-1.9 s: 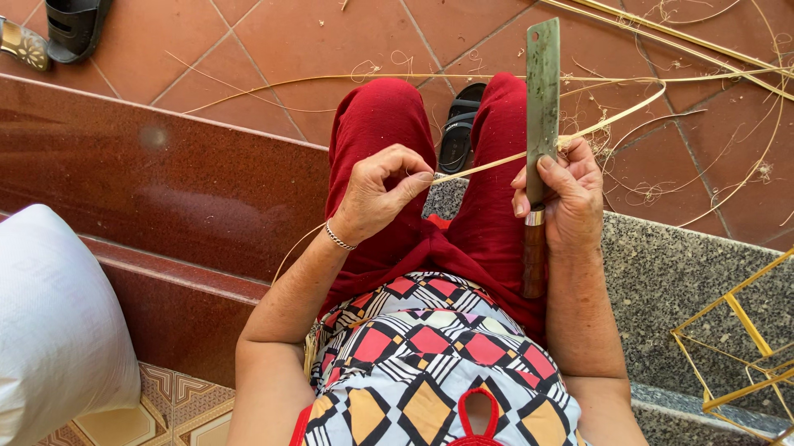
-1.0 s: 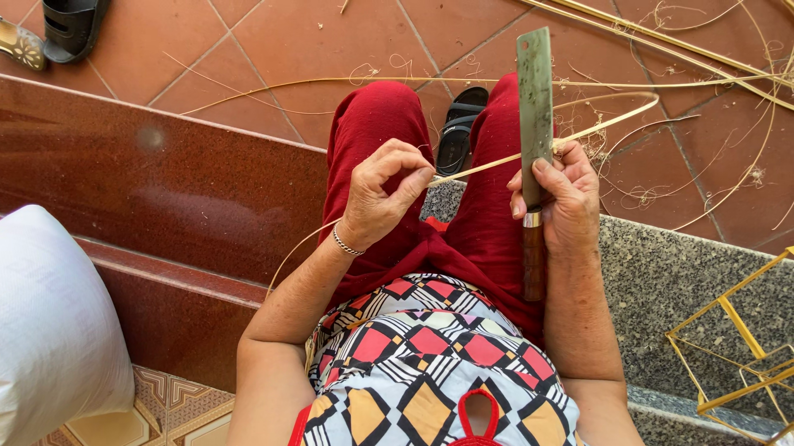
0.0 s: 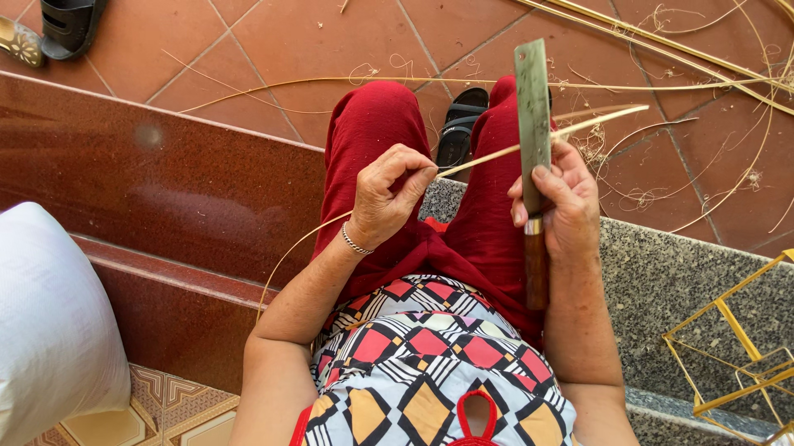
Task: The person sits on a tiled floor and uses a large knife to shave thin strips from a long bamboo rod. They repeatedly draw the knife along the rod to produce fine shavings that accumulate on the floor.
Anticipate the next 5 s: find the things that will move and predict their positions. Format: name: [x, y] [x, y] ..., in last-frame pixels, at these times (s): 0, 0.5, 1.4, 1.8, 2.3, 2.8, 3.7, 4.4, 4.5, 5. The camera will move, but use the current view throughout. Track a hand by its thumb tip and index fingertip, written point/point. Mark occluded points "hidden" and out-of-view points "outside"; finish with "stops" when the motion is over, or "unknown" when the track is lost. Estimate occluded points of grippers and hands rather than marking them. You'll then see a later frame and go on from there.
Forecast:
cleaver knife with wooden handle: [535, 161] [484, 236] [492, 205] [481, 188] [481, 186] [464, 196] [531, 175] [599, 167] [616, 164] [648, 166]
long thin bamboo strip: [484, 159] [484, 135] [499, 135] [501, 152] [503, 154] [518, 164] [482, 196] [485, 195] [472, 195] [463, 184]
left hand: [433, 173]/[430, 169] [428, 165]/[426, 162] [439, 182]/[434, 180] [433, 204]/[429, 198] [409, 208]/[406, 211] [444, 201]/[446, 190] [393, 229]/[404, 231] [324, 233]/[336, 234] [311, 226]/[322, 229] [264, 207]/[274, 210]
right hand: [541, 169]/[538, 141] [492, 250]/[487, 214] [497, 216]/[499, 175] [486, 199]/[491, 149] [491, 196]/[482, 160] [473, 207]/[472, 183] [539, 194]/[549, 175] [606, 186]/[624, 166] [622, 179]/[639, 163] [651, 173]/[669, 159]

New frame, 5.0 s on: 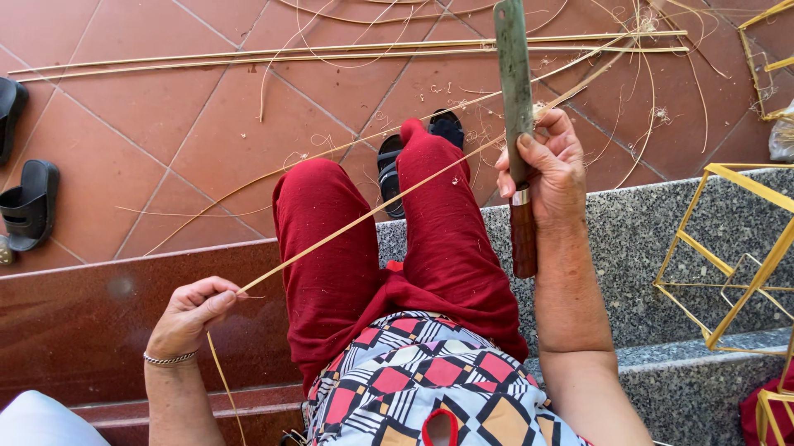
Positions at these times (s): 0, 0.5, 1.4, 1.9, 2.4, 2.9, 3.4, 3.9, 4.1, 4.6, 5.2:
cleaver knife with wooden handle: [519, 130] [460, 164] [427, 185] [455, 164] [497, 149] [580, 165] [458, 198] [481, 187] [484, 181] [561, 186] [557, 207]
long thin bamboo strip: [385, 206] [370, 199] [395, 208] [387, 209] [372, 223] [314, 228] [346, 204] [293, 195] [264, 196] [170, 207] [233, 226]
left hand: [230, 295]/[241, 293] [217, 195]/[192, 169] [372, 229]/[370, 226] [327, 254]/[328, 253] [303, 269]/[307, 270] [289, 250]/[294, 248] [329, 223]/[325, 212] [278, 195]/[294, 189] [248, 197]/[260, 191] [144, 198]/[142, 180] [310, 77]/[330, 74]
right hand: [522, 135]/[533, 118] [467, 172]/[476, 154] [440, 194]/[444, 176] [464, 177]/[472, 158] [503, 157]/[516, 139] [593, 138]/[572, 130] [463, 192]/[440, 170] [487, 184]/[465, 162] [491, 177]/[472, 156] [566, 157]/[551, 149] [569, 177]/[548, 155]

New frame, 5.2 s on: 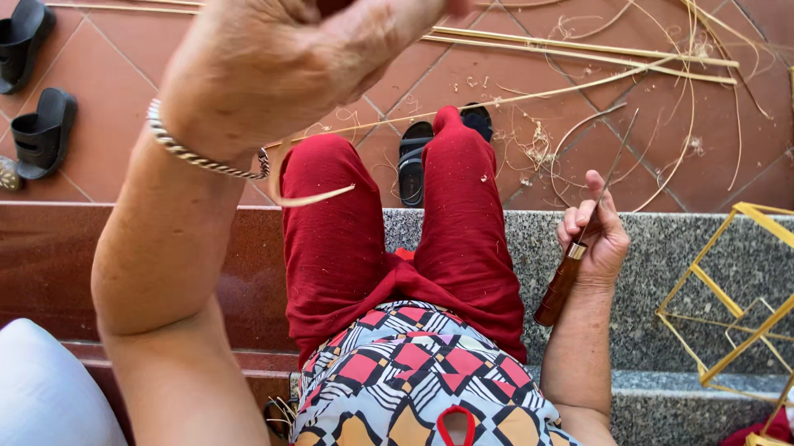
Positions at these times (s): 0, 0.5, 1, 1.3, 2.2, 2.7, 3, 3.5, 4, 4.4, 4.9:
cleaver knife with wooden handle: [589, 223] [454, 213] [413, 203] [416, 193] [484, 145] [415, 149] [397, 179] [438, 150] [425, 153] [405, 173] [443, 144]
long thin bamboo strip: [279, 186] [467, 129] [459, 146] [470, 137] [444, 159] [385, 166] [421, 148] [399, 169] [385, 173] stops
left hand: [391, 39]/[411, 40] [403, 198]/[411, 197] [379, 223]/[387, 215] [350, 244]/[360, 239] [227, 283]/[235, 277] [343, 178]/[337, 154] [364, 193]/[360, 190] [285, 236]/[289, 240] [295, 222]/[289, 201] [364, 192]/[361, 189] [301, 224]/[300, 220]
right hand: [608, 195]/[591, 168] [465, 216]/[441, 182] [426, 205]/[417, 190] [434, 195]/[428, 181] [490, 145]/[491, 133] [425, 158]/[427, 144] [407, 181]/[404, 167] [447, 155]/[448, 142] [429, 159]/[431, 147] [412, 171]/[411, 160] [450, 147]/[451, 135]

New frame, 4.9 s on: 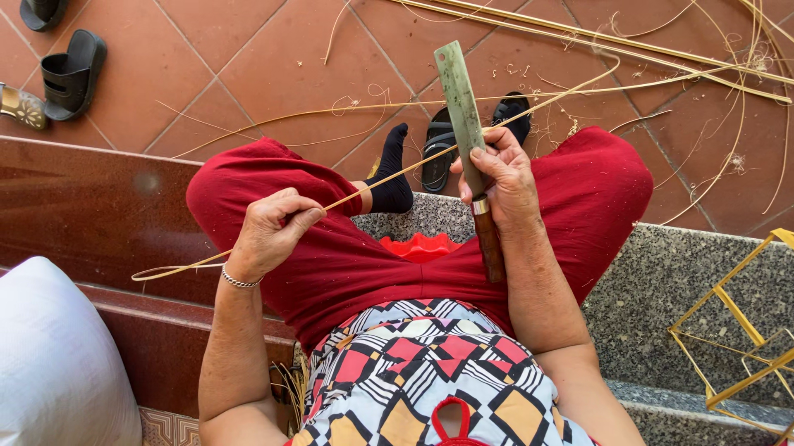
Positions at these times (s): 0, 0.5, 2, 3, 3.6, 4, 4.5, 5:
cleaver knife with wooden handle: [470, 146] [484, 142] [454, 162] [496, 139] [538, 133] [552, 133] [432, 190] [438, 184]
long thin bamboo strip: [403, 171] [397, 172] [406, 185] [393, 184] [398, 173] [385, 127] [401, 175] [405, 176]
left hand: [320, 213]/[319, 210] [293, 218]/[293, 214] [369, 210]/[369, 202] [304, 231]/[304, 225] [254, 234]/[256, 226] [303, 192]/[304, 189] [395, 183]/[400, 176] [397, 183]/[404, 172]
right hand: [477, 150]/[480, 138] [490, 145]/[497, 132] [466, 166]/[469, 152] [504, 143]/[512, 129] [543, 135]/[552, 119] [557, 129]/[545, 98] [440, 193]/[428, 151] [445, 191]/[437, 149]

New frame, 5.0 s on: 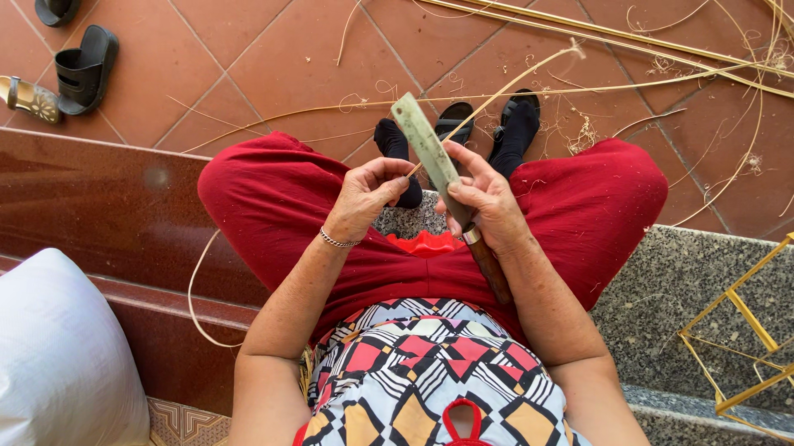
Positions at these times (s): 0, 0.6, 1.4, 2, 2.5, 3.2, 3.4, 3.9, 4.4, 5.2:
cleaver knife with wooden handle: [445, 181] [487, 159] [482, 154] [434, 198] [430, 197] [495, 163] [493, 163] [446, 180] [466, 166] [492, 154]
long thin bamboo strip: [412, 172] [411, 169] [418, 177] [422, 157] [423, 158] [405, 166] [406, 169] [419, 189] [397, 195] [391, 189]
left hand: [405, 180]/[411, 169] [403, 180]/[409, 172] [406, 190]/[414, 180] [407, 177]/[408, 150] [406, 175]/[404, 156] [398, 175]/[398, 157] [399, 177]/[404, 165] [403, 204]/[405, 197] [345, 221]/[343, 217] [281, 241]/[278, 225]
right hand: [452, 187]/[445, 145] [491, 161]/[494, 122] [488, 154]/[495, 112] [445, 199]/[432, 154] [437, 199]/[423, 163] [495, 158]/[494, 119] [496, 156]/[490, 120] [448, 176]/[443, 166] [475, 166]/[471, 159] [498, 155]/[498, 148]

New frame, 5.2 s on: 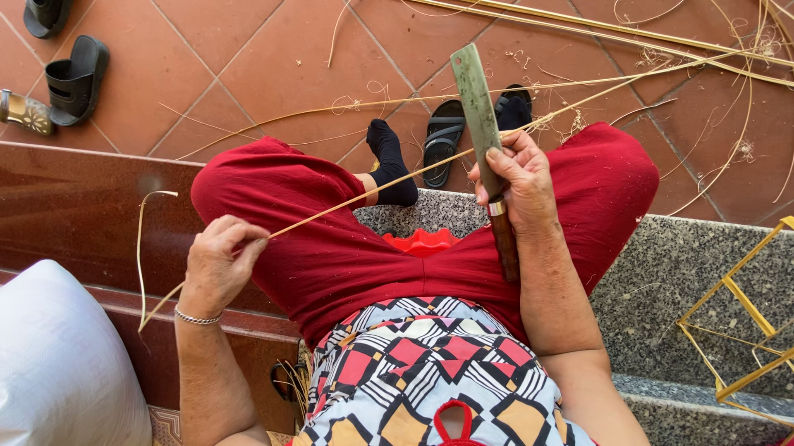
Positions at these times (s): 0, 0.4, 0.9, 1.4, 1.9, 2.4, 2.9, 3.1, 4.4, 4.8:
cleaver knife with wooden handle: [486, 149] [429, 182] [459, 165] [471, 155] [520, 137] [567, 149] [527, 144] [708, 163] hidden outside
long thin bamboo strip: [385, 186] [414, 188] [409, 196] [379, 211] [333, 225] [302, 206] [357, 228] [355, 207] hidden hidden
left hand: [274, 240]/[270, 224] [412, 200]/[414, 188] [398, 206]/[404, 200] [371, 218]/[376, 211] [327, 232]/[331, 224] [313, 199]/[316, 191] [402, 212]/[399, 192] [356, 221]/[353, 212] unknown
right hand: [492, 150]/[492, 142] [438, 183]/[435, 173] [467, 168]/[465, 158] [483, 158]/[486, 150] [527, 132]/[534, 130] [586, 128]/[565, 95] [528, 140]/[523, 120] [735, 127]/[713, 119] outside outside

